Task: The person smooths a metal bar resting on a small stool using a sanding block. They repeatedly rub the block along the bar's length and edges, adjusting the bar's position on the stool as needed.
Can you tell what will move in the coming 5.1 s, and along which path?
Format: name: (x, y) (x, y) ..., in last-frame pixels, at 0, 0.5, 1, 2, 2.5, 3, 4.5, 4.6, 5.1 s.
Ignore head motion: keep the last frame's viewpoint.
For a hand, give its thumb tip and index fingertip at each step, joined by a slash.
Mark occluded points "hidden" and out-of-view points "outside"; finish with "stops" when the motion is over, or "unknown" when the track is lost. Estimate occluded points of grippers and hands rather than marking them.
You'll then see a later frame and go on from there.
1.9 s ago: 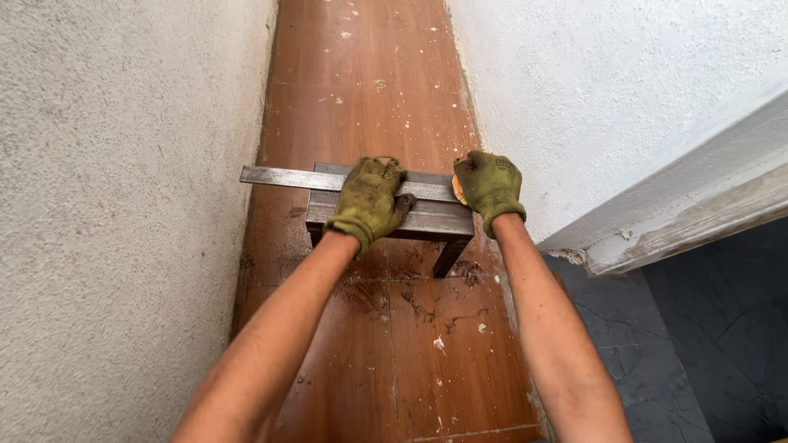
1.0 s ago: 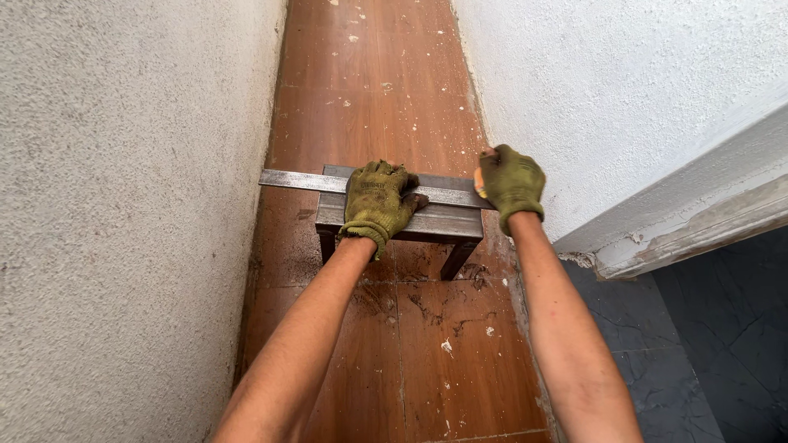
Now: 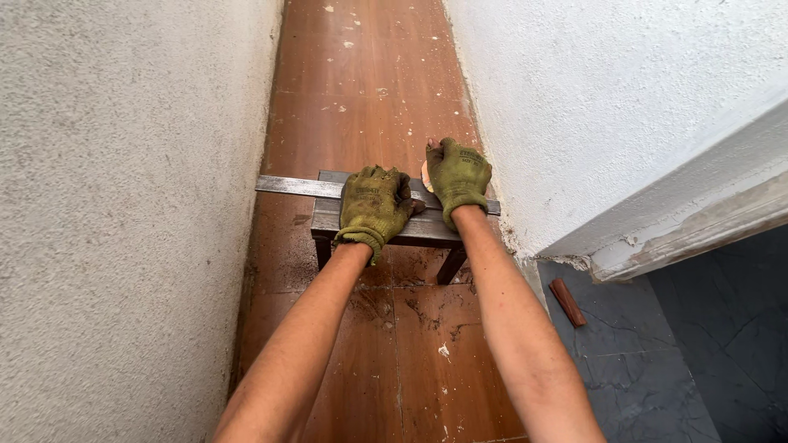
yellow-orange abrasive disc: (431, 177) (434, 178) (445, 182) (491, 192) (522, 217) (517, 207) (522, 215) (525, 201) (514, 196)
left hand: (421, 207)/(404, 193) (425, 208)/(404, 193) (426, 209)/(404, 187) (422, 208)/(410, 192) (432, 209)/(420, 188) (452, 255)/(435, 182) (481, 200)/(485, 182) (484, 205)/(484, 186) (492, 204)/(490, 188)
right hand: (432, 143)/(439, 152) (432, 142)/(441, 154) (443, 148)/(446, 164) (500, 165)/(496, 186) (527, 202)/(527, 200) (520, 189)/(523, 191) (530, 204)/(537, 209) (525, 189)/(541, 191) (511, 184)/(525, 181)

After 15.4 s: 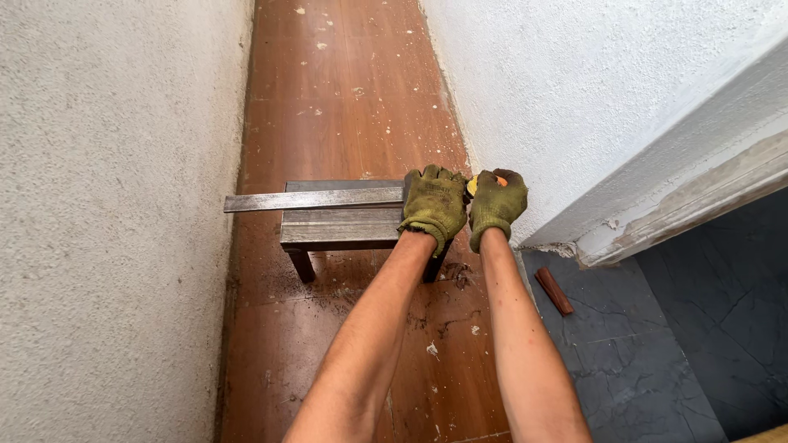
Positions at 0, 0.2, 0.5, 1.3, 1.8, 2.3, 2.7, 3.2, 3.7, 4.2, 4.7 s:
yellow-orange abrasive disc: (483, 185) (485, 196) (488, 195) (495, 277) (461, 266) stops
reddish-brown sanding block: (553, 292) (553, 292) (553, 292) (553, 292) (546, 283) (485, 214) (489, 209) (477, 184) (484, 192) (479, 186) (489, 203)
left hand: (459, 208)/(454, 188) (460, 199)/(456, 179) (460, 203)/(456, 185) (465, 197)/(478, 190) (438, 169)/(441, 159) (405, 206)/(401, 177) (426, 208)/(424, 180) (457, 204)/(452, 180) (455, 203)/(446, 183) (452, 203)/(447, 185) (459, 203)/(448, 190)
right hand: (488, 176)/(496, 176) (489, 180)/(499, 176) (491, 185)/(496, 185) (492, 274)/(510, 258) (531, 284)/(544, 273) (485, 208)/(486, 193) (494, 204)/(501, 188) (483, 181)/(478, 190) (483, 192)/(476, 202) (477, 183)/(473, 199) (491, 198)/(478, 211)

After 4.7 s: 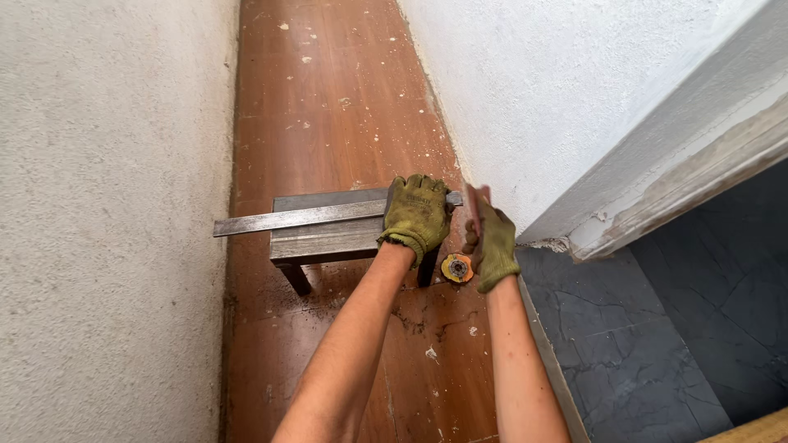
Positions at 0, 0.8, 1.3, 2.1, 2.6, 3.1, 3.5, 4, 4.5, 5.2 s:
reddish-brown sanding block: (477, 204) (464, 195) (469, 189) (469, 184) (467, 182) (472, 187) (475, 210) (471, 187) (470, 183) (474, 190)
right hand: (481, 199)/(470, 212) (466, 196)/(473, 199) (466, 190)/(474, 182) (458, 188)/(467, 190) (458, 187)/(459, 189) (461, 189)/(461, 194) (469, 205)/(462, 204) (462, 192)/(465, 195) stops

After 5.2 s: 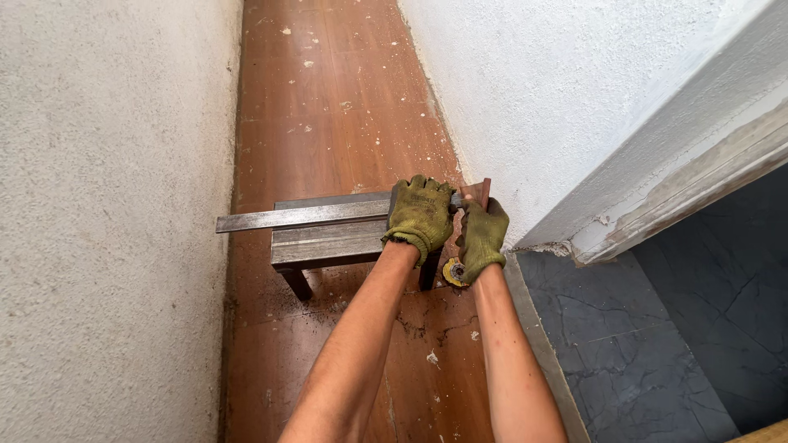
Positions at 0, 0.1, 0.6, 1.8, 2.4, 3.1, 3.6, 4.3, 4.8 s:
reddish-brown sanding block: (477, 196) (473, 195) (470, 187) (471, 184) (480, 224) (469, 181) (472, 183) (495, 209) (492, 203)
left hand: (451, 213)/(443, 197) (456, 212)/(444, 196) (450, 212)/(443, 199) (448, 210)/(445, 190) (452, 217)/(445, 191) (451, 210)/(444, 191) (452, 210)/(445, 190) (460, 211)/(457, 201) (457, 215)/(457, 204)
right hand: (468, 192)/(467, 197) (468, 198)/(466, 201) (463, 188)/(462, 191) (463, 189)/(464, 192) (471, 221)/(465, 228) (459, 182)/(461, 187) (472, 182)/(463, 192) (492, 200)/(482, 200) (482, 195)/(477, 200)

